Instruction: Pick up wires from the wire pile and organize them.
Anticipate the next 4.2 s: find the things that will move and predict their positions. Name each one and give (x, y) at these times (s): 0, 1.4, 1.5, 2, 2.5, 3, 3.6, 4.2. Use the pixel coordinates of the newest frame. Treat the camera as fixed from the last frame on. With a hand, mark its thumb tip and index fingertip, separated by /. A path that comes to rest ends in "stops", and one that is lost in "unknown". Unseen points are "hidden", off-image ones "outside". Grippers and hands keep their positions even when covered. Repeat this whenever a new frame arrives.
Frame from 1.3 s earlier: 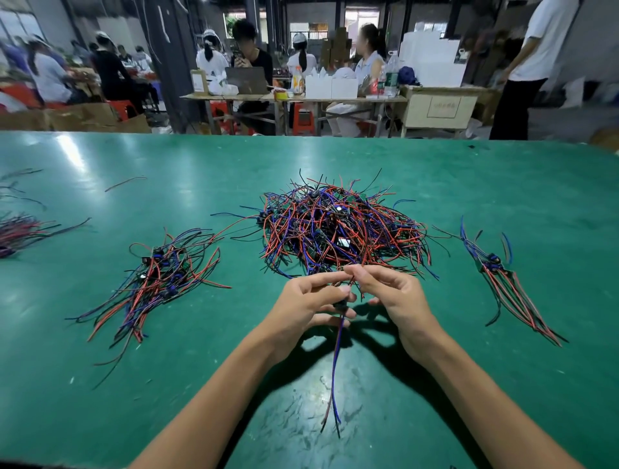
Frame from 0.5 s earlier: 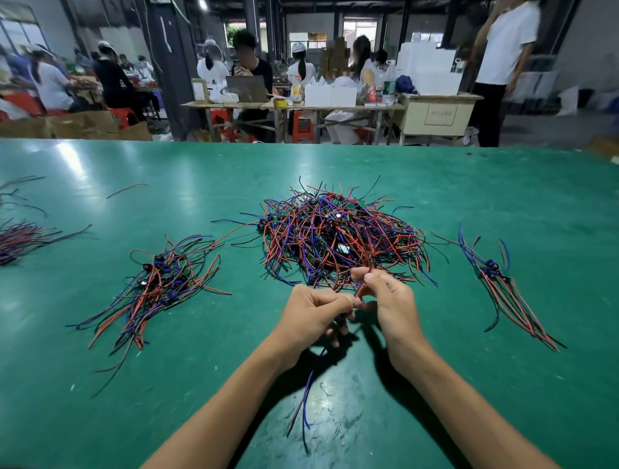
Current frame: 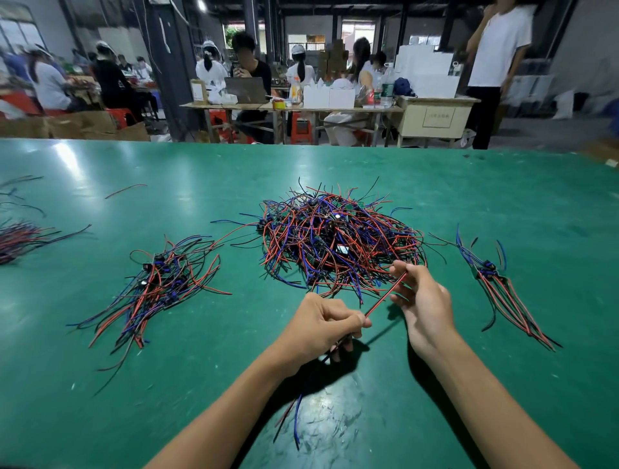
red, black and blue wire harness with small module: (348, 334) (339, 279) (350, 277) (353, 304) (338, 310) (346, 322) (343, 324) (378, 283)
left hand: (363, 318)/(369, 327) (337, 268)/(334, 281) (349, 282)/(340, 277) (352, 292)/(361, 293) (345, 295)/(352, 297) (356, 308)/(358, 320) (353, 309)/(359, 316) (335, 298)/(336, 300)
right hand: (405, 269)/(395, 263) (356, 270)/(349, 283) (362, 266)/(354, 279) (349, 275)/(351, 290) (348, 287)/(336, 289) (376, 275)/(359, 270) (392, 259)/(374, 260) (407, 256)/(391, 258)

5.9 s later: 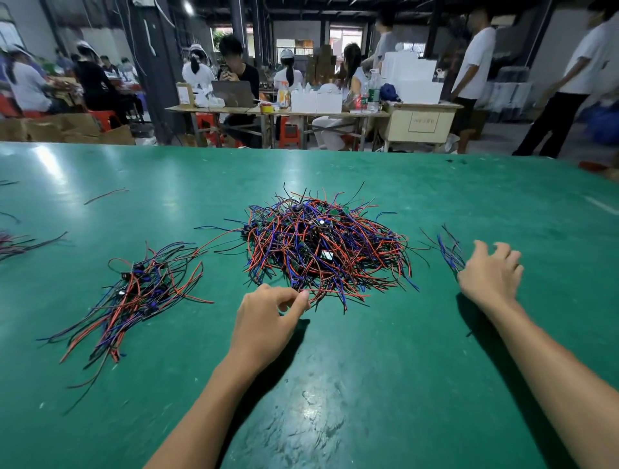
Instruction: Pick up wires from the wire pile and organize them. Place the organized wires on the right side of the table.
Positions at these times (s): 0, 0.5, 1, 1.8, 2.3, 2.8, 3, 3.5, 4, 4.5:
red, black and blue wire harness with small module: (432, 284) (469, 274) stops
red, black and blue wire harness with small module: hidden hidden (412, 265) (297, 274) (156, 293) (129, 309) (103, 345) hidden hidden hidden
red, black and blue wire harness with small module: hidden hidden hidden hidden hidden hidden hidden (327, 298) (302, 304) (307, 305)
left hand: (307, 291)/(307, 306) (307, 293)/(306, 310) (316, 296)/(315, 314) (303, 279)/(303, 273) (168, 273)/(168, 250) (125, 270)/(171, 253) (97, 288)/(154, 244) (289, 287)/(299, 290) (299, 279)/(309, 289) (304, 294)/(292, 277)
right hand: (471, 269)/(479, 255) (418, 263)/(419, 268) (445, 240)/(444, 244) (371, 254)/(367, 252) (329, 298)/(338, 295) (317, 296)/(320, 261) (319, 296)/(316, 280) (324, 298)/(323, 272) (305, 330)/(301, 301) (307, 314)/(312, 323)

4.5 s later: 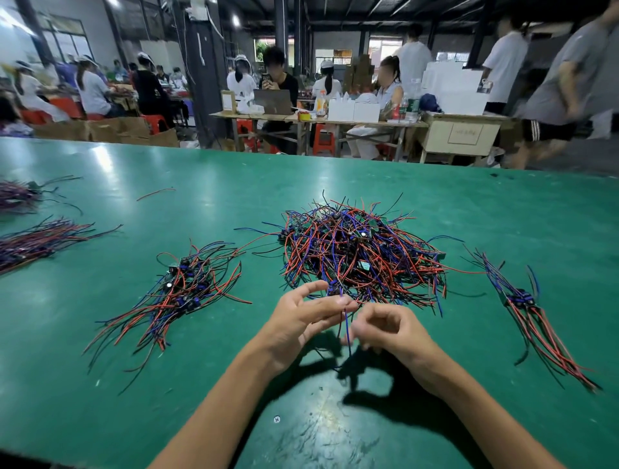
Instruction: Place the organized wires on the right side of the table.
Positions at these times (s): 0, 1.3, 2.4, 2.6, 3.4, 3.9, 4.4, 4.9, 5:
red, black and blue wire harness with small module: (346, 314) (360, 300) (363, 308) (359, 301) (380, 291) (401, 281) (389, 297) (362, 313) (361, 314)
left hand: (344, 303)/(330, 284) (355, 314)/(353, 300) (354, 319)/(357, 315) (350, 311)/(354, 305) (349, 309)/(348, 315) (343, 316)/(342, 312) (361, 310)/(369, 314) (363, 324)/(363, 306) (365, 327)/(363, 313)
right hand: (348, 324)/(351, 333) (379, 292)/(372, 285) (411, 272)/(402, 271) (394, 277)/(374, 276) (394, 282)/(384, 279) (415, 275)/(410, 269) (398, 281)/(385, 274) (370, 299)/(363, 296) (368, 301)/(362, 295)

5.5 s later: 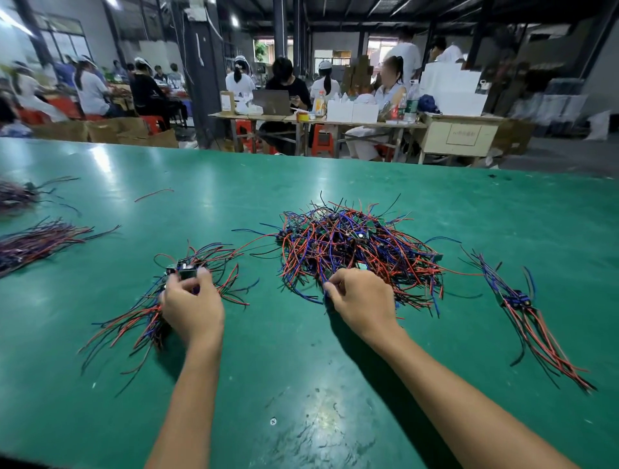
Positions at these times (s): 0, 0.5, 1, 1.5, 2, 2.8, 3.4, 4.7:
red, black and blue wire harness with green circuit board: (332, 292) (362, 286) (341, 292) (334, 296) (344, 295) (339, 293) (177, 310) (187, 311)
red, black and blue wire harness with small module: hidden hidden hidden hidden hidden hidden (350, 313) (375, 291)
left hand: (200, 273)/(191, 281) (334, 300)/(339, 288) (345, 299)/(340, 291) (318, 279)/(324, 288) (337, 290)/(347, 290) (328, 274)/(349, 290) (211, 267)/(173, 241) (354, 323)/(357, 293)
right hand: (324, 278)/(332, 278) (369, 284)/(368, 287) (389, 275)/(389, 274) (346, 305)/(343, 296) (362, 291)/(356, 286) (363, 292)/(365, 269) (346, 321)/(344, 294) (405, 272)/(395, 273)

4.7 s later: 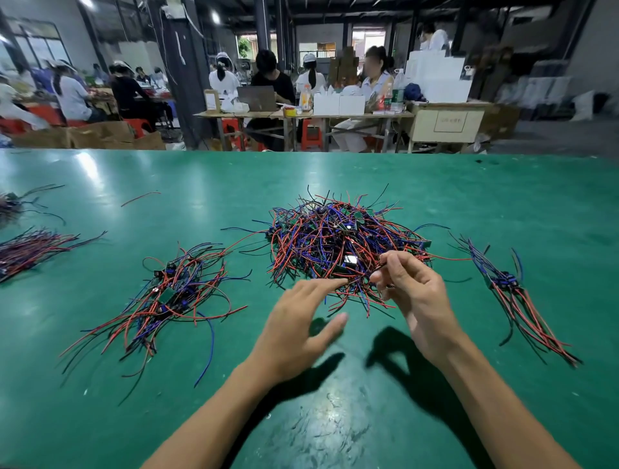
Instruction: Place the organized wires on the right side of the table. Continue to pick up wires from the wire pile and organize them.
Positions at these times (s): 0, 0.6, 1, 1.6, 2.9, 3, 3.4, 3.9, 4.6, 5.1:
red, black and blue wire harness with small module: (363, 280) (190, 283) hidden hidden hidden hidden hidden hidden hidden hidden
red, black and blue wire harness with small module: hidden (345, 307) (356, 282) (349, 305) (315, 273) (312, 278) (297, 277) (186, 275) (178, 302) hidden
left hand: (344, 313)/(346, 283) (198, 260)/(216, 257) (317, 305)/(328, 295) (347, 307)/(346, 298) (315, 291)/(329, 278) (313, 286)/(331, 278) (306, 277)/(315, 275) (192, 267)/(199, 269) (220, 294)/(205, 283) (295, 295)/(302, 273)
right hand: (391, 259)/(381, 261) (337, 305)/(337, 303) (371, 270)/(367, 263) (408, 246)/(404, 248) (395, 260)/(396, 260) (395, 261)/(396, 259) (383, 267)/(383, 266) (345, 303)/(343, 294) (369, 293)/(370, 295) (375, 288)/(373, 284)

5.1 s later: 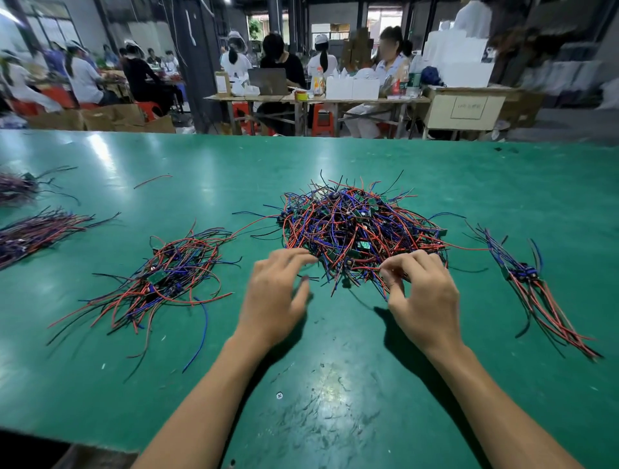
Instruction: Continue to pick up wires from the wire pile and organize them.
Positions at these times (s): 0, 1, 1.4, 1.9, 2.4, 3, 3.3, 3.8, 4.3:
red, black and blue wire harness with small module: (348, 281) (343, 262) (202, 224) hidden hidden hidden hidden hidden hidden
red, black and blue wire harness with small module: hidden hidden hidden hidden (325, 253) (371, 280) (398, 265) (382, 264) (283, 216)
red, black and blue wire harness with small module: hidden hidden hidden hidden (328, 285) (353, 315) (339, 305) (344, 335) (344, 335)
left hand: (308, 280)/(315, 257) (331, 270)/(332, 260) (194, 234)/(184, 224) (329, 266)/(334, 256) (328, 255)/(341, 275) (363, 295)/(373, 311) (340, 263)/(356, 302) (364, 271)/(382, 280) (293, 234)/(290, 220)
right hand: (389, 275)/(387, 271) (389, 263)/(390, 262) (392, 265)/(392, 256) (387, 276)/(388, 262) (339, 314)/(331, 299) (376, 261)/(359, 268) (404, 253)/(393, 247) (384, 258)/(374, 256) (351, 289)/(350, 282)

